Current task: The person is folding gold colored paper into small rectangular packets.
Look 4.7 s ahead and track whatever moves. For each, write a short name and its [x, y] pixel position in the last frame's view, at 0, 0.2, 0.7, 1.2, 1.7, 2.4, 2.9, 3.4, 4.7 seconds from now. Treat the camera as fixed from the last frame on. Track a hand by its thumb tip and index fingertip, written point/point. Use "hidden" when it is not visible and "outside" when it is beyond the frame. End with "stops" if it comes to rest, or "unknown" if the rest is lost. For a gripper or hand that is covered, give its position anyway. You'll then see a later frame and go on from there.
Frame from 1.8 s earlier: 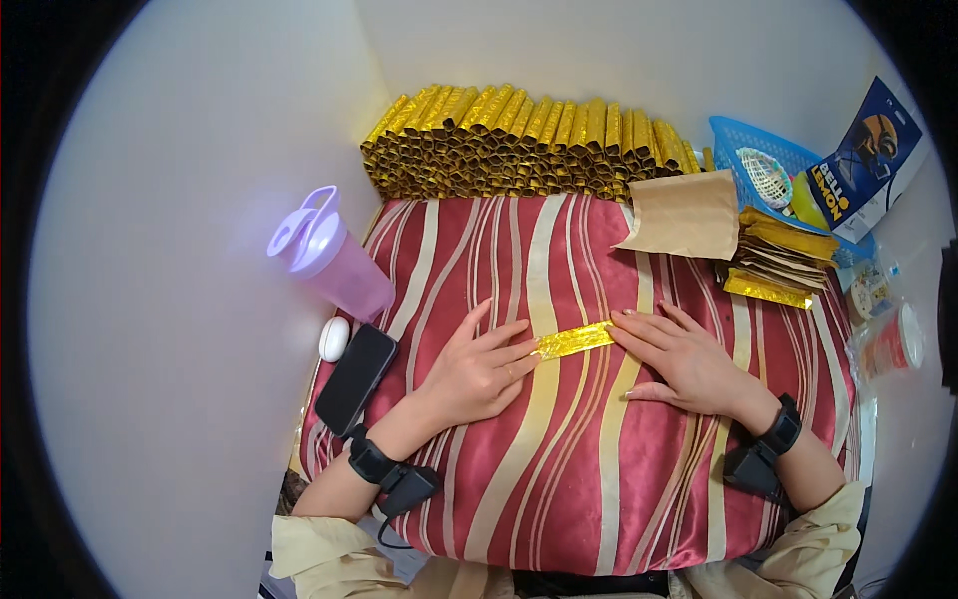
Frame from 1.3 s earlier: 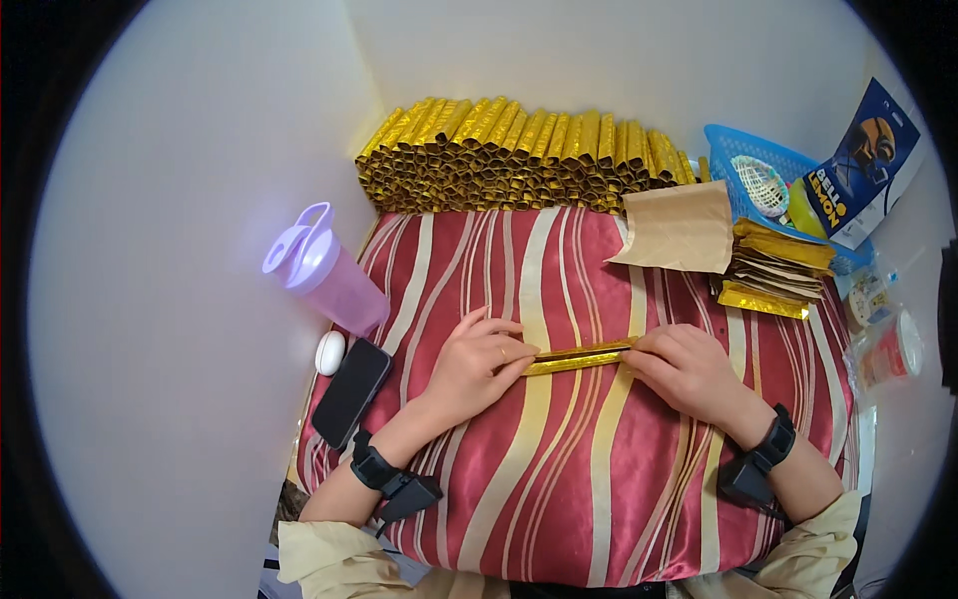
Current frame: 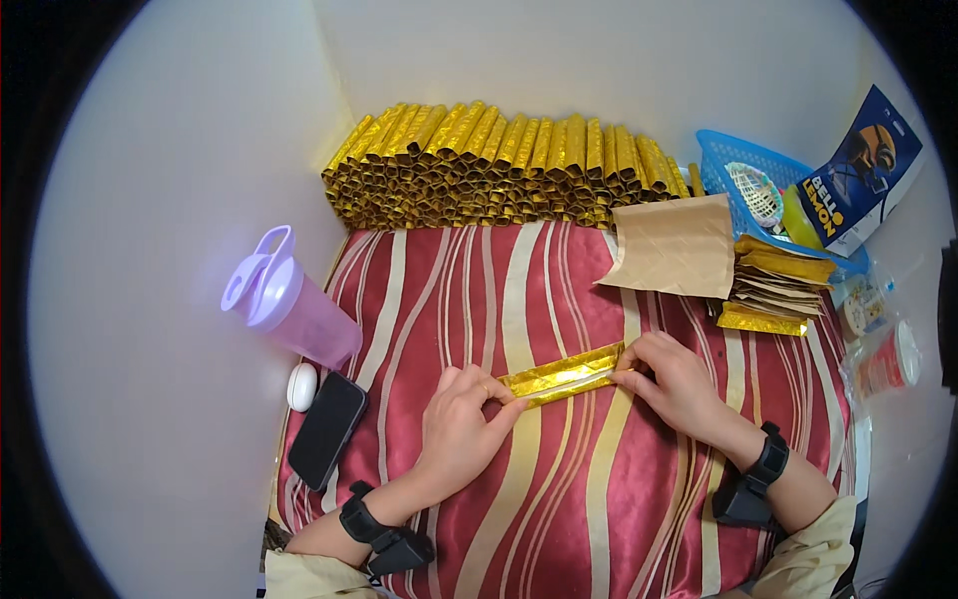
gold foil paper strip: [563, 376] [565, 375] [573, 389] [576, 390] [566, 383] stops
left hand: [517, 406]/[504, 403] [516, 403]/[501, 402] [530, 427]/[519, 414] [530, 429]/[525, 419] [520, 415]/[511, 408] [517, 403]/[503, 401] [518, 400]/[500, 402] [517, 404]/[533, 393] [477, 423]/[515, 404]
right hand: [616, 381]/[630, 369] [614, 375]/[630, 364] [623, 400]/[633, 384] [627, 404]/[632, 390] [619, 396]/[629, 383] [615, 381]/[629, 366] [616, 380]/[627, 363] [631, 403]/[608, 379] [663, 400]/[627, 377]

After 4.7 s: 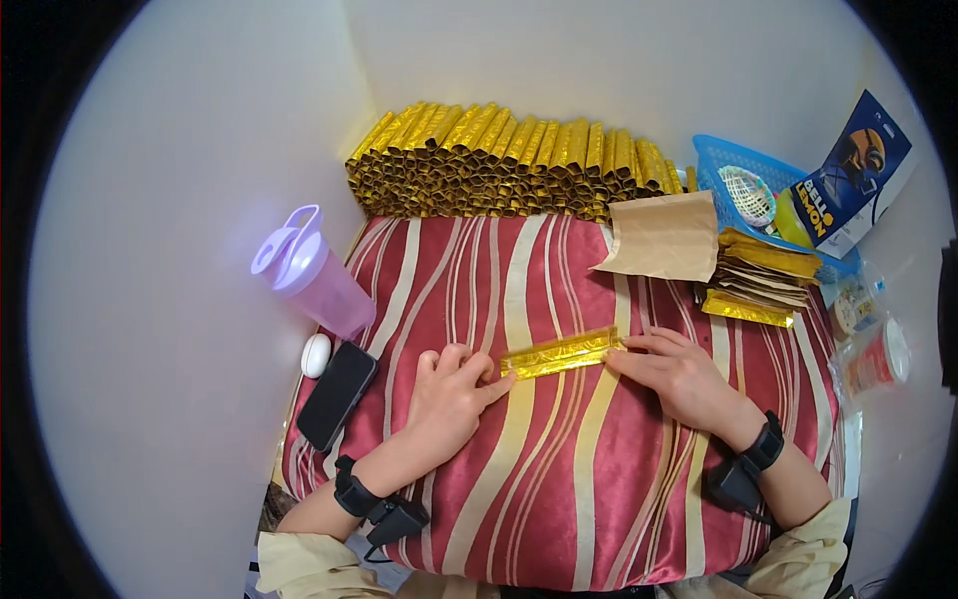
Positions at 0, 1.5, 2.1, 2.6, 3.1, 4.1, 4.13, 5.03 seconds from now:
gold foil paper strip: [561, 355] [558, 397] [558, 394] stops
left hand: [476, 396]/[512, 379] [513, 414]/[516, 398] [514, 434]/[504, 422] [514, 423]/[500, 423] [514, 423]/[514, 411] [502, 409]/[497, 406] stops
right hand: [651, 382]/[616, 357] [613, 394]/[618, 372] [609, 386]/[616, 372] [607, 382]/[615, 371] [611, 378]/[613, 365] [615, 375]/[609, 364] stops

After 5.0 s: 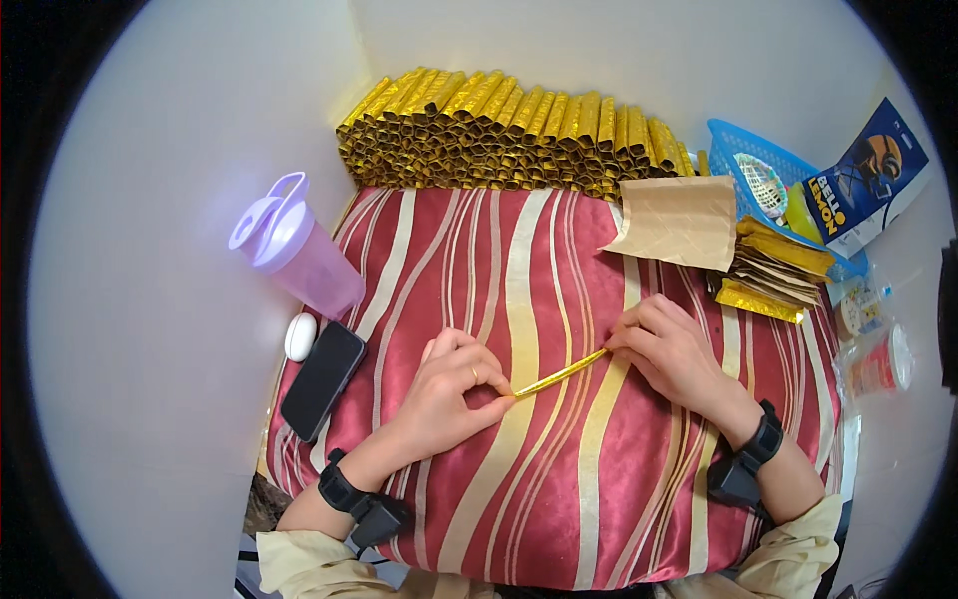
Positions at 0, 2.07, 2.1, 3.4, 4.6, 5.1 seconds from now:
gold foil paper strip: [560, 374] [577, 363] [578, 363] [562, 373] [573, 406] [589, 436]
left hand: [505, 403]/[500, 393] [514, 392]/[575, 367] [512, 392]/[575, 367] [449, 438]/[508, 419] [578, 388]/[580, 323] [570, 383]/[576, 365]
right hand: [622, 355]/[617, 341] [603, 426]/[590, 350] [603, 426]/[590, 350] [605, 407]/[591, 344] [602, 369]/[598, 332] [602, 391]/[591, 360]

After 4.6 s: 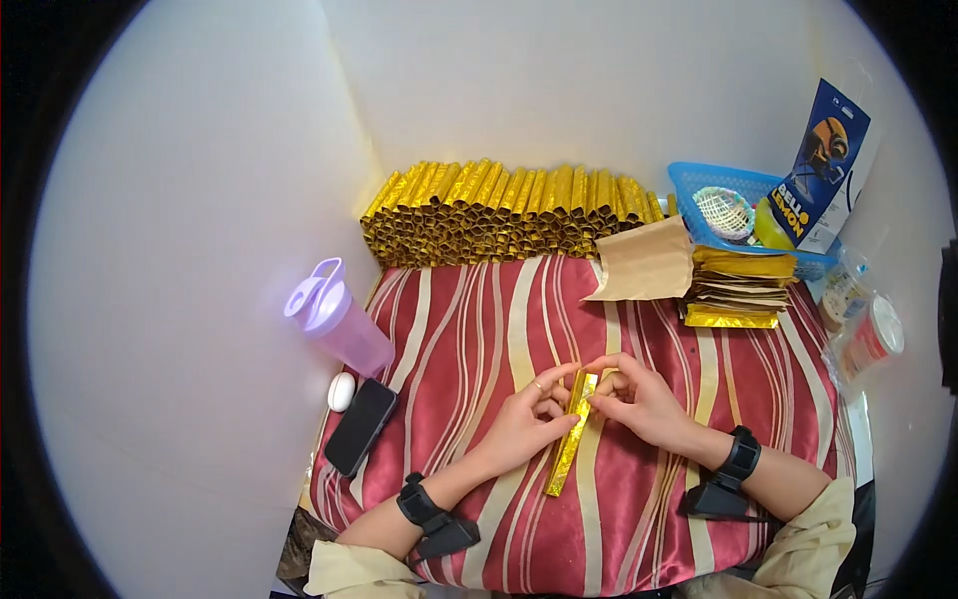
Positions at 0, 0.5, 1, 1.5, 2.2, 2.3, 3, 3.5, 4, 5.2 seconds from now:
gold foil paper strip: [572, 434] [587, 458] [589, 467] [562, 481] [553, 492] [554, 491] [537, 503] [579, 510] stops
left hand: [574, 418]/[572, 365] [566, 414]/[571, 400] [561, 411]/[573, 410] [567, 418]/[582, 420] [573, 435]/[574, 435] [574, 432]/[576, 435] [571, 425]/[575, 435] [574, 435]/[583, 438] [572, 442]/[577, 450] [576, 437]/[579, 450]
right hand: [593, 400]/[587, 370] [593, 417]/[582, 393] [594, 417]/[580, 401] [597, 429]/[590, 423] [602, 448]/[587, 439] [603, 451]/[591, 442] [602, 459]/[587, 444] [601, 433]/[589, 439] [599, 438]/[589, 446] [596, 440]/[587, 447]

